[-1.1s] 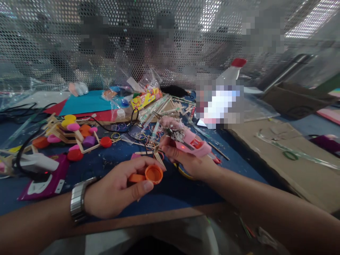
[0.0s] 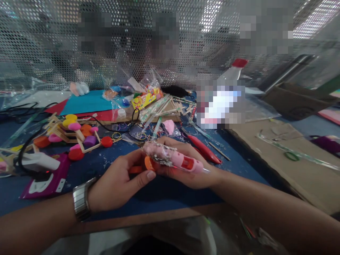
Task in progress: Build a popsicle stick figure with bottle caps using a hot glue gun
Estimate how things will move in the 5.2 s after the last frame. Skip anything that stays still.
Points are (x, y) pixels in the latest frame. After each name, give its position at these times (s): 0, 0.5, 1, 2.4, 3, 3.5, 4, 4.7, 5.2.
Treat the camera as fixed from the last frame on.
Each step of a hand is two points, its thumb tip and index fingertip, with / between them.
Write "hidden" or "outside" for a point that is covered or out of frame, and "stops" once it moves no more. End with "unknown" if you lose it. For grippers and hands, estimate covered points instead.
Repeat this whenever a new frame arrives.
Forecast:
pink hot glue gun: (173, 157) (175, 154) (183, 143) (176, 157) (181, 143) (185, 135) (177, 157) (174, 160) (177, 146)
pair of orange bottle caps: (146, 164) (146, 162) (147, 163) (146, 166) (146, 169) (147, 175) (146, 171) stops
left hand: (160, 174)/(159, 164) (159, 167)/(160, 161) (154, 169)/(158, 163) (158, 171)/(160, 170) (155, 175)/(156, 176) (156, 181)/(161, 180) (152, 172)/(153, 185) (158, 175)/(158, 178) (153, 177)/(151, 183)
right hand: (154, 171)/(151, 163) (155, 168)/(157, 166) (156, 159)/(164, 158) (154, 171)/(150, 164) (156, 160)/(163, 159) (160, 145)/(164, 145) (156, 175)/(155, 169) (154, 176)/(151, 167) (156, 160)/(161, 161)

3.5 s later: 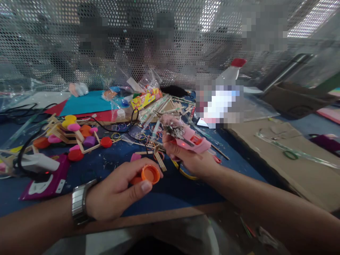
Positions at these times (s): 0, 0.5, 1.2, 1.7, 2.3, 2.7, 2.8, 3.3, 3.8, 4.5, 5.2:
pink hot glue gun: (184, 135) (176, 156) (173, 160) (177, 145) (174, 161) (178, 157) (179, 157) (179, 154) (186, 143) (177, 160) (177, 161)
pair of orange bottle caps: (147, 175) (146, 171) (146, 169) (146, 172) (145, 170) (146, 168) (146, 168) (144, 164) (143, 162) (145, 167) (146, 169)
left hand: (156, 181)/(160, 180) (152, 172)/(152, 185) (157, 175)/(158, 178) (153, 177)/(151, 183) (157, 174)/(155, 182) (157, 174)/(153, 183) (156, 174)/(156, 179) (160, 173)/(156, 172) (156, 168)/(154, 163) (158, 174)/(156, 174) (154, 171)/(154, 181)
right hand: (159, 145)/(163, 145) (155, 175)/(154, 169) (154, 176)/(150, 167) (156, 160)/(161, 161) (156, 179)/(155, 174) (155, 173)/(154, 170) (154, 173)/(152, 167) (155, 167)/(158, 165) (163, 154)/(169, 160) (154, 174)/(152, 166) (154, 179)/(153, 169)

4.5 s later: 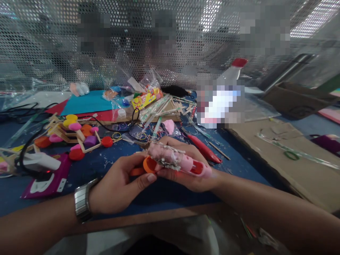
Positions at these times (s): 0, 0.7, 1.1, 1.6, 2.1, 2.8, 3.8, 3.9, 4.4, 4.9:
pink hot glue gun: (178, 159) (178, 161) (178, 161) (176, 160) (180, 149) (173, 165) (176, 157) stops
left hand: (159, 173)/(157, 174) (155, 171)/(155, 181) (154, 167)/(157, 187) (162, 175)/(155, 186) (155, 176)/(152, 185) (161, 178)/(154, 185) (157, 171)/(152, 186) (157, 171)/(153, 186) (160, 175)/(161, 180) (158, 171)/(157, 180)
right hand: (155, 173)/(153, 166) (155, 179)/(154, 169) (157, 176)/(157, 172) (155, 174)/(159, 177) (158, 163)/(152, 158) (158, 182)/(156, 175) (154, 175)/(148, 164) (153, 176)/(148, 166) (159, 177)/(157, 172) (157, 173)/(149, 164)

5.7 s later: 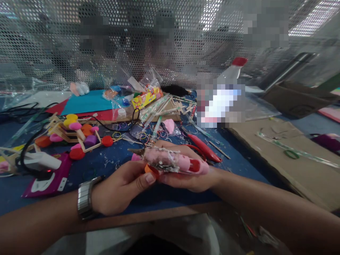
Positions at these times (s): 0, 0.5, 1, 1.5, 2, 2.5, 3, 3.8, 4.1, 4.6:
pink hot glue gun: (175, 161) (176, 160) (175, 160) (178, 156) (176, 156) (177, 156) (175, 155) (177, 154) (173, 156) (172, 151)
right hand: (157, 179)/(153, 175) (157, 178)/(152, 173) (157, 180)/(147, 172) (156, 177)/(146, 166) (156, 177)/(148, 170) (155, 176)/(145, 166) (155, 176)/(149, 170) (153, 177)/(143, 164) (157, 177)/(147, 169) (153, 168)/(151, 168)

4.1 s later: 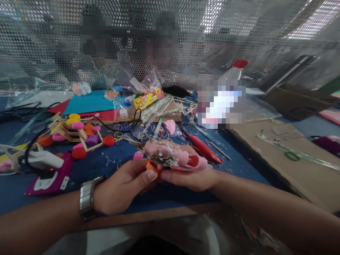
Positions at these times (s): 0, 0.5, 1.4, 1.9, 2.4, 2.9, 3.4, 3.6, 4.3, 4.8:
pink hot glue gun: (175, 155) (174, 150) (175, 153) (173, 154) (173, 151) (177, 147) (182, 143) (179, 151) (186, 144) (179, 152)
left hand: (165, 168)/(153, 186) (165, 164)/(154, 182) (156, 166)/(156, 182) (164, 171)/(160, 174) (162, 170)/(159, 175) (162, 170)/(163, 175) (155, 168)/(159, 179) (157, 167)/(159, 179) (158, 161)/(160, 174) (159, 164)/(154, 179)
right hand: (159, 176)/(149, 168) (156, 167)/(153, 167) (158, 173)/(148, 160) (158, 175)/(154, 169) (155, 172)/(161, 172) (157, 169)/(165, 171) (164, 165)/(165, 166) (157, 179)/(155, 169) (159, 158)/(166, 164) (154, 173)/(154, 164)

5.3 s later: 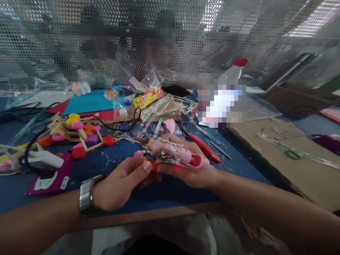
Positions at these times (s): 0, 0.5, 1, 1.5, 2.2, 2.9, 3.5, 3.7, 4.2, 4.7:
pink hot glue gun: (178, 154) (180, 161) (182, 158) (178, 160) (178, 162) (178, 156) (176, 163) stops
pair of orange bottle caps: (151, 166) (151, 169) (150, 171) (149, 178) stops
left hand: (158, 162)/(156, 181) (159, 165)/(160, 185) (156, 159)/(157, 186) (158, 159)/(155, 188) (158, 159)/(154, 192) (160, 157)/(156, 187) (159, 160)/(154, 193) (159, 158)/(155, 190) (160, 159)/(156, 189) (159, 159)/(154, 187)
right hand: (155, 169)/(155, 167) (158, 167)/(159, 164) (158, 175)/(156, 162) (156, 184)/(151, 167) (157, 186)/(156, 170) (155, 183)/(156, 167) (155, 188)/(152, 170) (154, 185)/(153, 169) (157, 188)/(154, 169) (156, 185)/(156, 170)

